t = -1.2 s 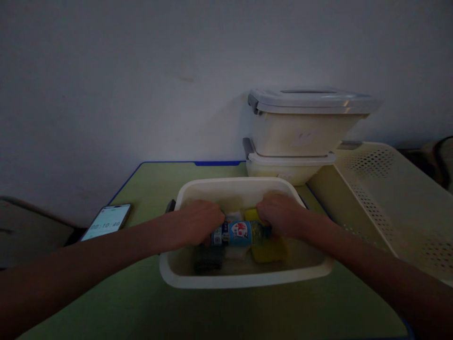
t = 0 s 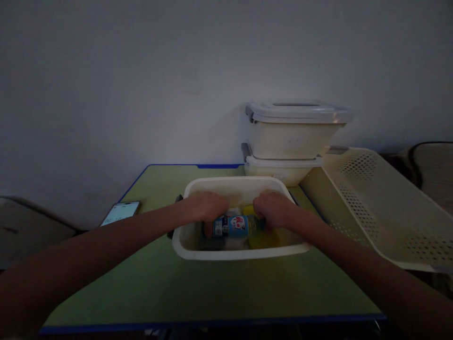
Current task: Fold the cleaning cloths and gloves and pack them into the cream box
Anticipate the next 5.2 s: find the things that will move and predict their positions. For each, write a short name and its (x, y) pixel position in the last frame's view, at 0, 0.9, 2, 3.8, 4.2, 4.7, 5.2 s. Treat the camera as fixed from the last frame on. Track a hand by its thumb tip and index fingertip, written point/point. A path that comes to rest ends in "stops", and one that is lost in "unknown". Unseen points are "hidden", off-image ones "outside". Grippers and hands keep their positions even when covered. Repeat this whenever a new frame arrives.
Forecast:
dish soap bottle with blue label: (235, 226) (252, 223) (252, 223) (252, 223) (252, 223) (252, 223) hidden
cream plastic storage box: (241, 219) (241, 219) (264, 225) (273, 244) stops
white box lid with grey handle: (299, 109) (299, 109) (299, 109) (303, 104) (312, 93) (284, 153) (263, 197)
left hand: (213, 233)/(216, 219) (201, 219)/(208, 207) (209, 213)/(226, 202) unknown
right hand: (270, 228)/(263, 216) (277, 208)/(270, 183) (301, 203)/(293, 177) (361, 102)/(351, 101) (384, 100)/(378, 88) (357, 179)/(357, 153) (326, 222)/(328, 196)

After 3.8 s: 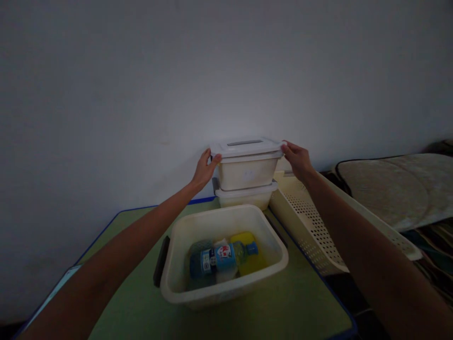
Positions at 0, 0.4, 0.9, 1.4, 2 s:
white box lid with grey handle: (247, 146) (242, 144) (223, 191) (219, 229) (224, 241)
right hand: (280, 144)/(278, 142) (285, 146)/(283, 137) (278, 201)/(277, 181) (273, 241)/(273, 217) (278, 255)/(279, 231)

